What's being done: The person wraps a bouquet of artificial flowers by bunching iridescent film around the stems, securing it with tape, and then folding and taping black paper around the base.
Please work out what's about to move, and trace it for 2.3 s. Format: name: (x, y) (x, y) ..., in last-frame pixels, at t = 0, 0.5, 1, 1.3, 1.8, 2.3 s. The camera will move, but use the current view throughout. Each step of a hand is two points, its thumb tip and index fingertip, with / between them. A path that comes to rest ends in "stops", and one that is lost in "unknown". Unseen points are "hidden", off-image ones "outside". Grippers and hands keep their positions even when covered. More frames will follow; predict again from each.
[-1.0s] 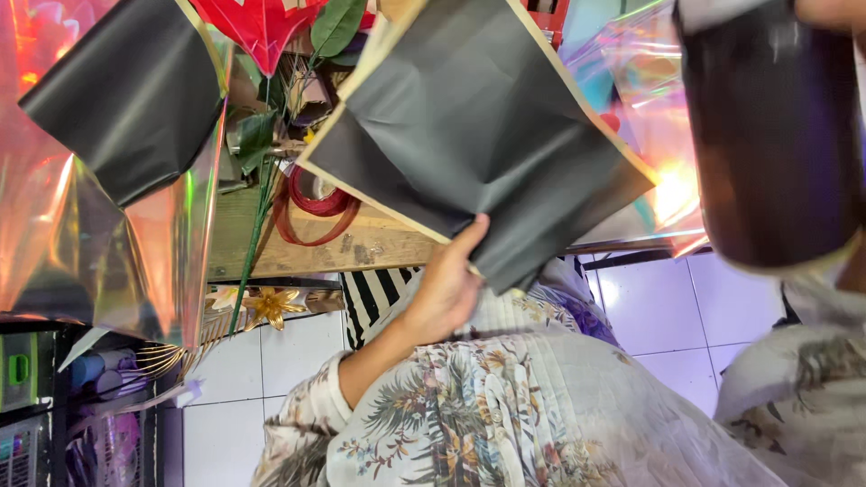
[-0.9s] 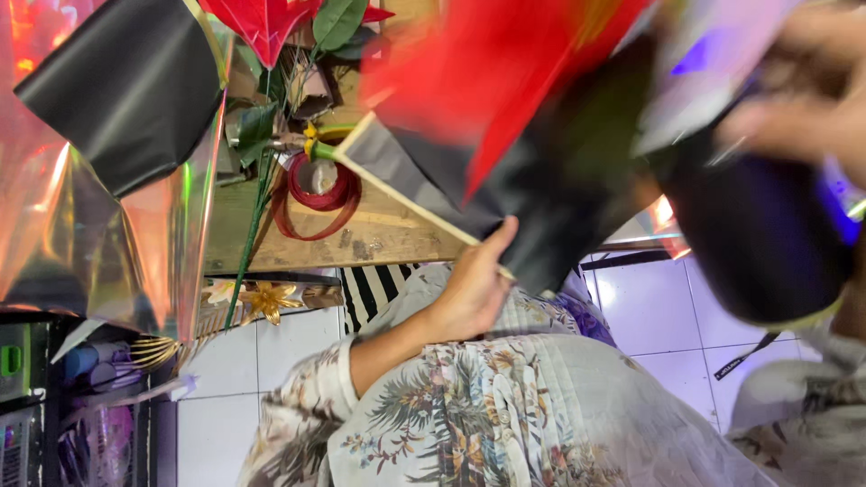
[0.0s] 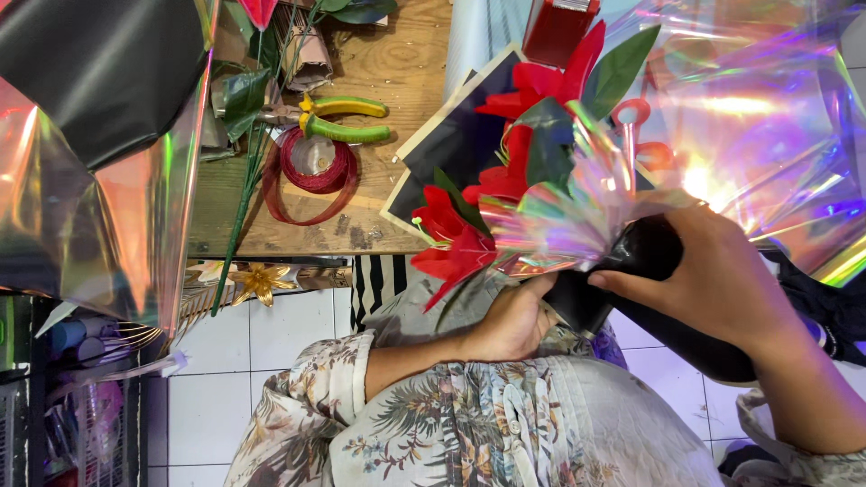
black wrapping paper sheet with gold border: (467, 152) (474, 148) (474, 151) (471, 151) (476, 146) (474, 105)
red flower bouquet wrapped in iridescent film and black paper: (589, 223) (580, 224) (588, 237) (590, 241) (592, 228) (614, 199)
left hand: (559, 274)/(569, 259) (557, 274)/(569, 265) (579, 269)/(578, 254) (579, 271)/(577, 255) (577, 268)/(579, 260) (594, 255)/(587, 249)
right hand: (595, 284)/(616, 216) (589, 279)/(621, 216) (630, 276)/(629, 202) (629, 218)/(671, 202) (640, 218)/(655, 222) (611, 294)/(666, 189)

